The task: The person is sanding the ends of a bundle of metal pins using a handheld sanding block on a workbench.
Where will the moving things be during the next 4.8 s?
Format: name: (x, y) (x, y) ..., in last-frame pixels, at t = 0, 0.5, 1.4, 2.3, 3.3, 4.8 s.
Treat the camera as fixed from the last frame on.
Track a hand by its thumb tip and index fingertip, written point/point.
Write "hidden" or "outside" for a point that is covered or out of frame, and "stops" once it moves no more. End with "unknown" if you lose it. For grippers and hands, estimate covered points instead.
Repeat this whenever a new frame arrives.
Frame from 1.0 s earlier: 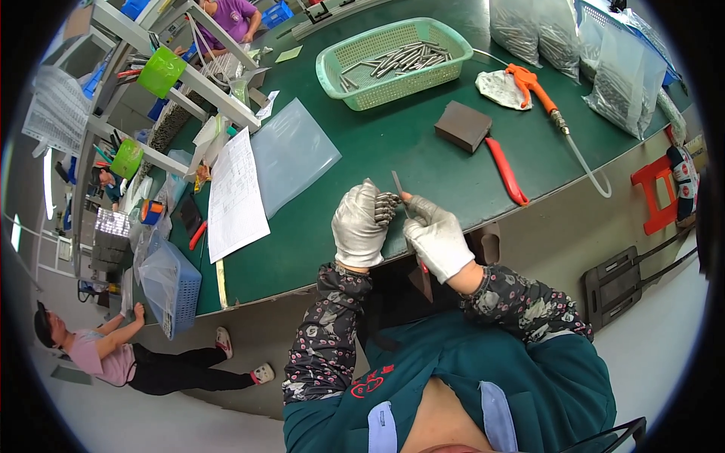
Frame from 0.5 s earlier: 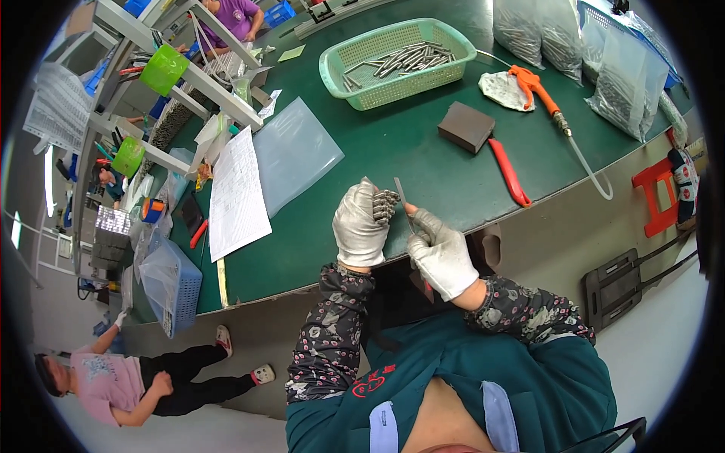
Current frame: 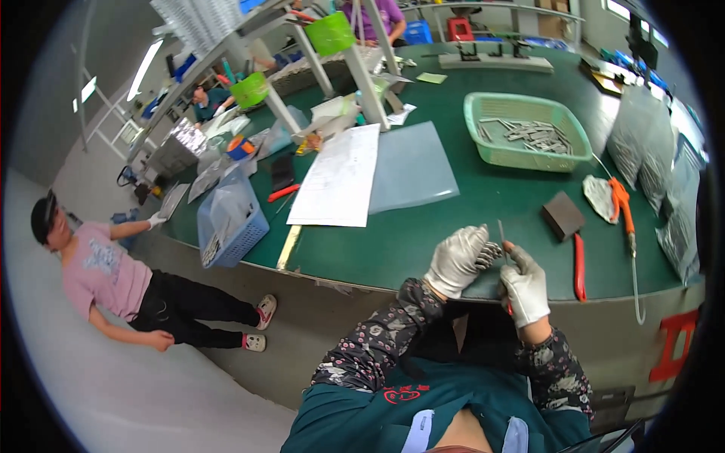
bundle of metal pins: (486, 254) (458, 225) (389, 197) (382, 222) (381, 214) (374, 202)
thin metal file with red handle: (505, 260) (505, 210) (499, 201) stops
left hand: (480, 242)/(485, 228) (470, 233)/(457, 207) (402, 205)/(388, 183) (382, 164)/(378, 149) (338, 167)/(341, 169) (374, 200)/(368, 190)
right hand: (503, 266)/(504, 242) (506, 228)/(501, 197) (432, 138)/(435, 133) (361, 115)/(368, 109) (358, 99)/(358, 99) (299, 124)/(294, 107)

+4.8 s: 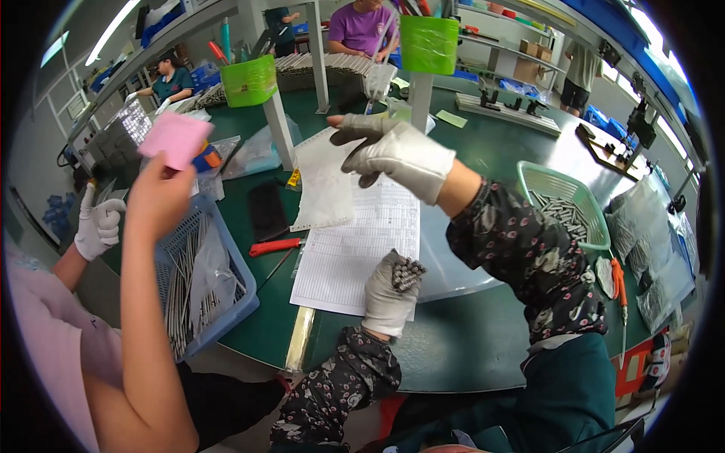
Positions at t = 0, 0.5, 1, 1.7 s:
bundle of metal pins: (406, 274) (380, 269) (493, 302) (488, 301)
left hand: (405, 271)/(397, 258) (406, 272)/(391, 248) (505, 312)/(501, 285) (499, 314)/(494, 284)
right hand: (353, 169)/(333, 132) (611, 285)/(607, 272) (577, 332)/(586, 327) (577, 310)/(597, 281)

